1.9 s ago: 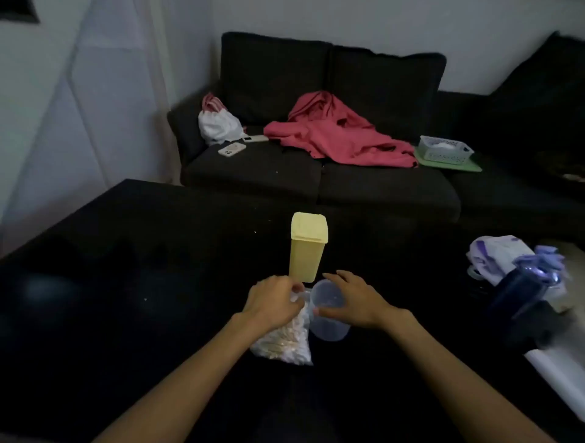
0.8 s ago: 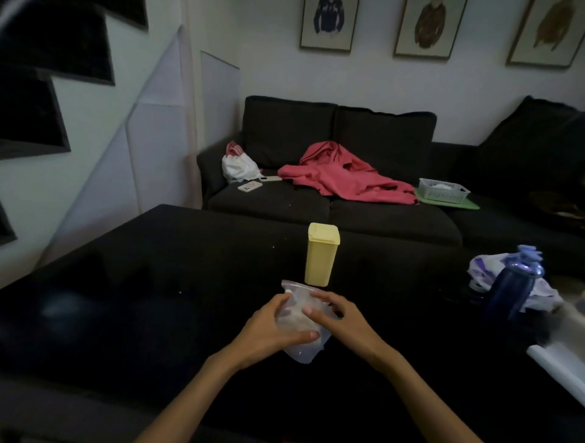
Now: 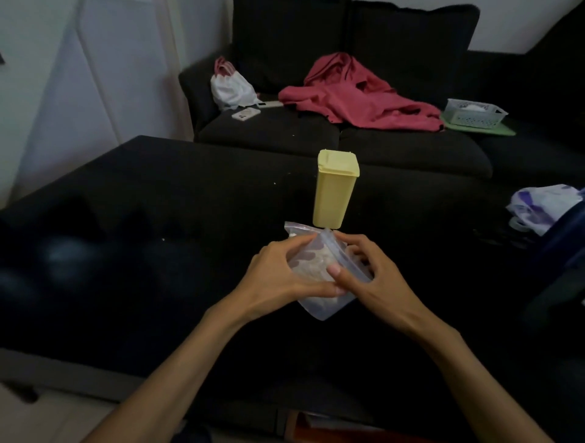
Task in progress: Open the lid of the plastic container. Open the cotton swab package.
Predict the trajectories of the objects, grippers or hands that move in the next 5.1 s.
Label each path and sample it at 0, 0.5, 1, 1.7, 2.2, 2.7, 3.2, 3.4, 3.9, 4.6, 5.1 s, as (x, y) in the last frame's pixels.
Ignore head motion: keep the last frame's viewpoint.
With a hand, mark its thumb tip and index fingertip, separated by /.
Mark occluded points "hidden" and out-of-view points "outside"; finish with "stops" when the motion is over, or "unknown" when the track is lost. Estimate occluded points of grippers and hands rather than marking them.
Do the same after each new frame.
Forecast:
clear plastic container with hinged lid: (326, 276) (335, 284) (351, 301) (370, 249) (376, 260) (367, 253) stops
clear zip bag of cotton swabs: (306, 256) (306, 256) (306, 256) (306, 256) (302, 265) (277, 273) (285, 273) (282, 277) (291, 280) (292, 276) (296, 263)
left hand: (342, 293)/(322, 236) (349, 299)/(328, 241) (347, 318)/(356, 257) (379, 284)/(352, 214) (309, 278)/(282, 248) (277, 285)/(271, 247) (289, 264)/(295, 253) (309, 271)/(308, 271) (295, 261)/(298, 262) (320, 264)/(322, 275) (288, 235)/(289, 237)
right hand: (330, 266)/(330, 230) (335, 275)/(339, 231) (433, 203)/(380, 236) (368, 248)/(390, 222) (364, 265)/(383, 238) (354, 228)/(354, 231) (304, 274)/(300, 272) (300, 286)/(297, 284) (311, 282)/(308, 287) (311, 280)/(308, 278) (339, 276)/(340, 275)

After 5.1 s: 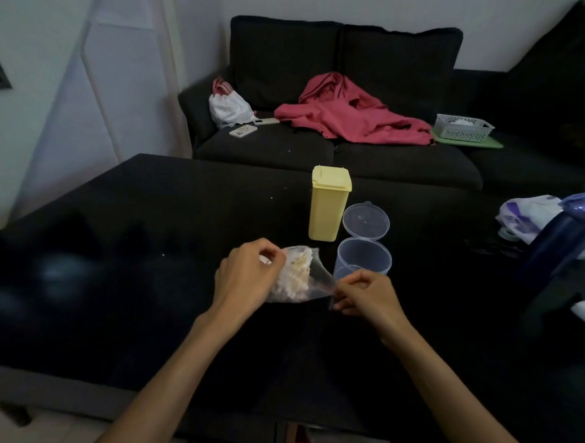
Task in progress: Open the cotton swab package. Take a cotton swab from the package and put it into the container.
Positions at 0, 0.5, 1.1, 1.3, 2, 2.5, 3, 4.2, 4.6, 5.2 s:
clear zip bag of cotton swabs: (292, 275) (301, 289) (289, 310) (288, 314) (299, 296) (303, 294) (296, 298) (284, 302) (278, 299) (283, 286)
bunch of cotton swabs: hidden hidden hidden hidden hidden hidden (335, 302) (349, 293) (356, 293) (365, 254)
left hand: (284, 248)/(285, 250) (302, 296)/(311, 246) (287, 342)/(291, 280) (280, 334)/(291, 286) (294, 303)/(306, 263) (297, 299)/(302, 258) (290, 311)/(292, 267) (280, 308)/(288, 275) (269, 301)/(285, 277) (279, 291)/(287, 275)
right hand: (334, 287)/(335, 286) (332, 286)/(343, 283) (328, 306)/(320, 310) (326, 317)/(325, 332) (303, 293)/(296, 279) (321, 301)/(307, 290) (327, 302)/(316, 306) (329, 287)/(327, 302) (339, 287)/(336, 299) (352, 242)/(345, 254)

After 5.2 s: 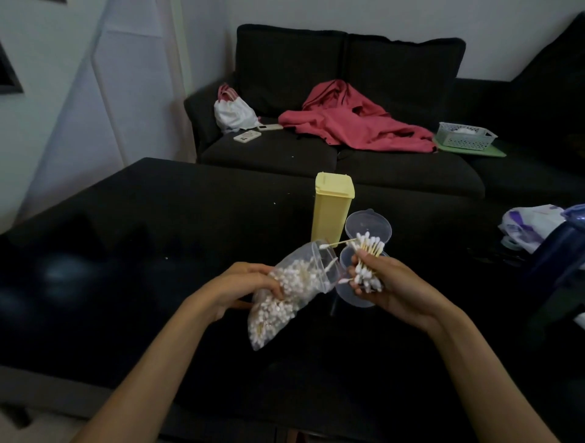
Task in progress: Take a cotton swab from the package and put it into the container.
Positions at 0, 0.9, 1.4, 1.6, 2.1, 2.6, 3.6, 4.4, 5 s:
clear plastic container with hinged lid: (358, 279) (358, 279) (358, 279) (358, 279) (358, 279) (358, 279) (371, 272) (351, 301) (352, 290)
clear zip bag of cotton swabs: (286, 291) (256, 267) stops
bunch of cotton swabs: (367, 261) (391, 263) (391, 254) (386, 254) (388, 249) (376, 247) (422, 246) (352, 304) (354, 300)
left hand: (282, 297)/(289, 281) (343, 233)/(344, 216) (352, 255)/(358, 275) (360, 260)/(359, 277) (344, 236)/(349, 258) (362, 249)/(356, 264) (386, 299)/(365, 247) (358, 335)/(369, 260) (357, 326)/(365, 252)
right hand: (355, 250)/(347, 261) (377, 253)/(372, 264) (380, 243)/(372, 253) (373, 242)/(364, 252) (380, 236)/(367, 246) (370, 236)/(350, 240) (404, 238)/(397, 249) (339, 307)/(334, 287) (347, 308)/(337, 290)

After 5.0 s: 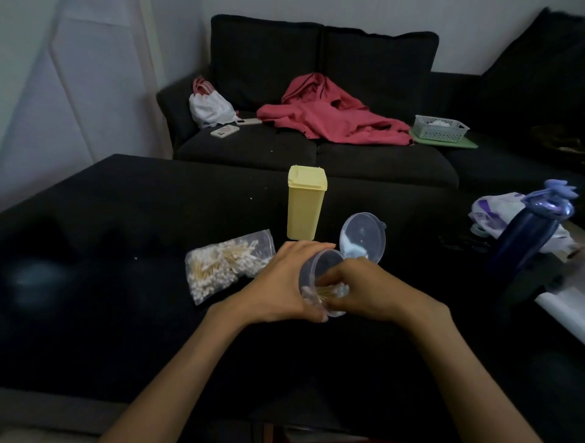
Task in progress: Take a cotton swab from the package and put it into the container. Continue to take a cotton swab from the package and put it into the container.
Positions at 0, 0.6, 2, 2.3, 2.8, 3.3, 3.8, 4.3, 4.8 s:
clear plastic container with hinged lid: (320, 282) (320, 277) (336, 267) stops
clear zip bag of cotton swabs: (227, 265) (227, 265) (227, 265) (231, 261) (244, 297) (240, 296) (236, 314) (242, 326) (249, 299)
bunch of cotton swabs: (324, 292) (321, 292) (349, 271) (337, 274) stops
left hand: (328, 317)/(335, 244) (322, 310)/(330, 239) (333, 282)/(313, 229) (254, 250)/(246, 215) (229, 309)/(245, 270) (227, 290)/(238, 270) (238, 318)/(235, 262) (244, 349)/(245, 289) (253, 316)/(246, 260)
right hand: (318, 300)/(309, 283) (326, 271)/(314, 264) (363, 255)/(354, 253) (367, 249)/(365, 255) (301, 298)/(291, 297) (271, 310)/(282, 315) (278, 310)/(268, 312) (280, 320)/(273, 320) (278, 267)/(277, 274)

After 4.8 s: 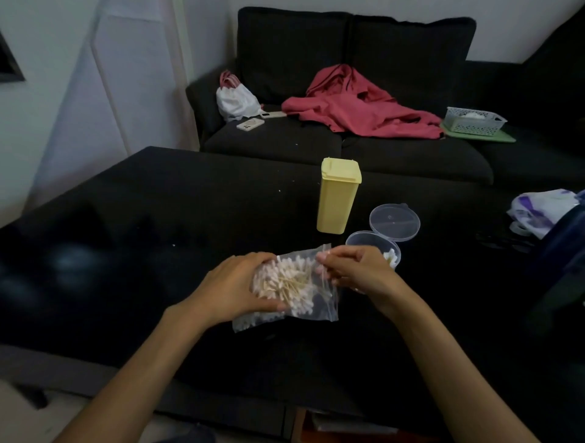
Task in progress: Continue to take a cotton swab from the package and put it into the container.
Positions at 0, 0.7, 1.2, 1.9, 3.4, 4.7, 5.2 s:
clear zip bag of cotton swabs: (287, 287) (289, 284) (292, 299) (290, 301) (301, 296) (316, 275) (307, 279)
small bunch of cotton swabs: hidden hidden hidden hidden (331, 255) (359, 235) (335, 238)
left hand: (291, 304)/(282, 249) (294, 285)/(288, 245) (303, 298)/(296, 261) (300, 292)/(297, 271) (330, 282)/(321, 252) (337, 256)/(341, 236) (326, 261)/(328, 240)
right hand: (317, 257)/(314, 264) (307, 278)/(307, 290) (316, 299)/(319, 308) (318, 298)/(316, 304) (322, 262)/(317, 253) (357, 237)/(349, 235) (331, 240)/(324, 234)

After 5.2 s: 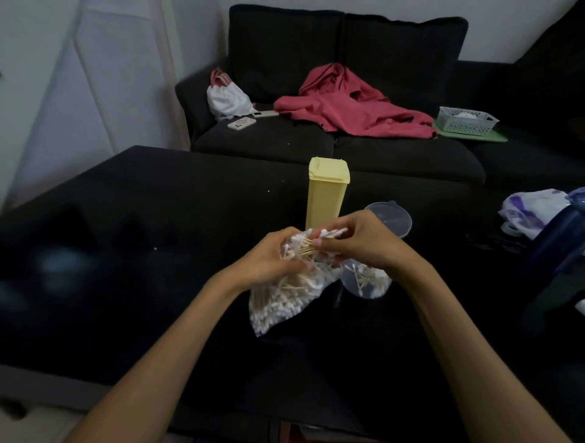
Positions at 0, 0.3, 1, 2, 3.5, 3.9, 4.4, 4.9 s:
clear zip bag of cotton swabs: (291, 285) (290, 283) (294, 287) (288, 288) (312, 286) (312, 280) (316, 263) (261, 248)
small bunch of cotton swabs: (320, 241) (325, 234) (321, 239) (332, 236) (403, 231) (406, 233) (404, 237) (389, 237)
left hand: (311, 265)/(314, 243) (309, 258)/(313, 238) (324, 262)/(323, 237) (313, 261)/(316, 247) (352, 263)/(344, 246) (344, 257)/(346, 247) (335, 241)/(339, 221) (284, 216)/(290, 212)
right hand: (315, 243)/(309, 237) (324, 236)/(317, 231) (315, 244)/(310, 239) (335, 239)/(328, 233) (410, 233)/(405, 228) (413, 237)/(411, 231) (410, 241)/(408, 235) (394, 239)/(393, 233)

